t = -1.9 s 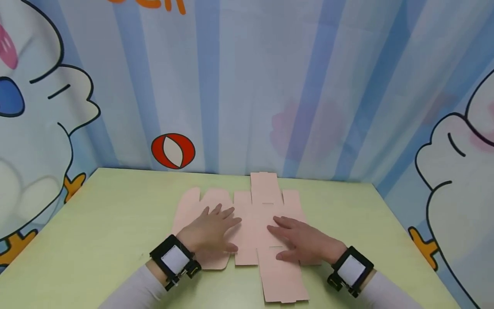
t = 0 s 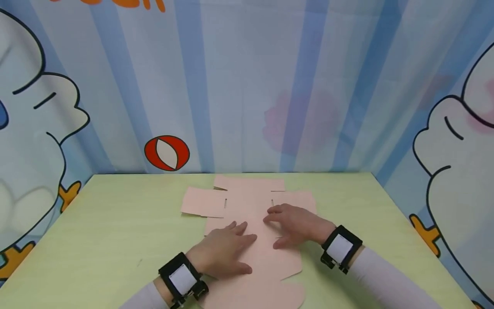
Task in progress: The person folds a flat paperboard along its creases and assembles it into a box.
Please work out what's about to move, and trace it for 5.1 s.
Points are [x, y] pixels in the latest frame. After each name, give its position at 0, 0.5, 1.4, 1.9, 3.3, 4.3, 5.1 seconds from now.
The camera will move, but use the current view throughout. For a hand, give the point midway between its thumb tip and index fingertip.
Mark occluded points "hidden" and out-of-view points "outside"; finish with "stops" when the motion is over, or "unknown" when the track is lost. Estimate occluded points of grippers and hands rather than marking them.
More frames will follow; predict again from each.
pink paperboard box blank: [250, 232] [249, 229] [249, 227] [249, 227] [249, 213] stops
right hand: [268, 228] [269, 223] [278, 194] [279, 188] [284, 173] [284, 178] [288, 179]

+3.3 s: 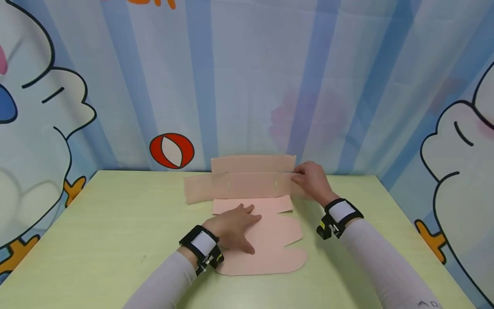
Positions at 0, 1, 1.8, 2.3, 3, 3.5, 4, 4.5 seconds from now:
left hand: [258, 228] [256, 225] [253, 158] [249, 165] [248, 178] [247, 181] stops

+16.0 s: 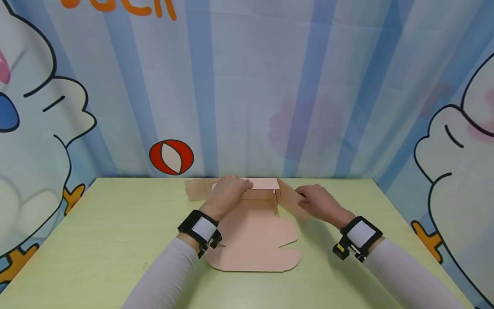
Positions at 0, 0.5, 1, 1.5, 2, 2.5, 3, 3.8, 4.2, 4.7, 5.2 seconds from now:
right hand: [298, 199] [294, 201] [291, 201] [279, 205] [278, 207] [274, 204] [269, 193] [269, 193] [270, 189] [274, 187] [274, 187]

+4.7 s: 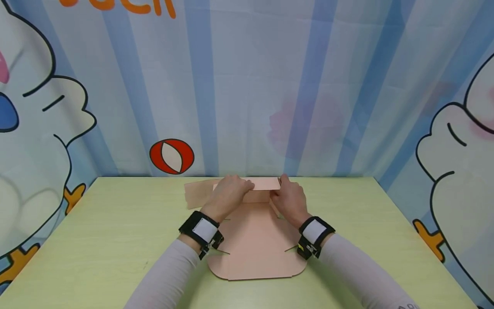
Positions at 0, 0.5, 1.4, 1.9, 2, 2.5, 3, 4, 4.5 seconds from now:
left hand: [246, 189] [247, 190] [247, 190] [247, 190] [247, 190] [247, 190] [246, 191] [236, 191] [242, 189]
right hand: [274, 186] [275, 186] [275, 185] [275, 185] [275, 186] [275, 185] [274, 183] [267, 185] [263, 185]

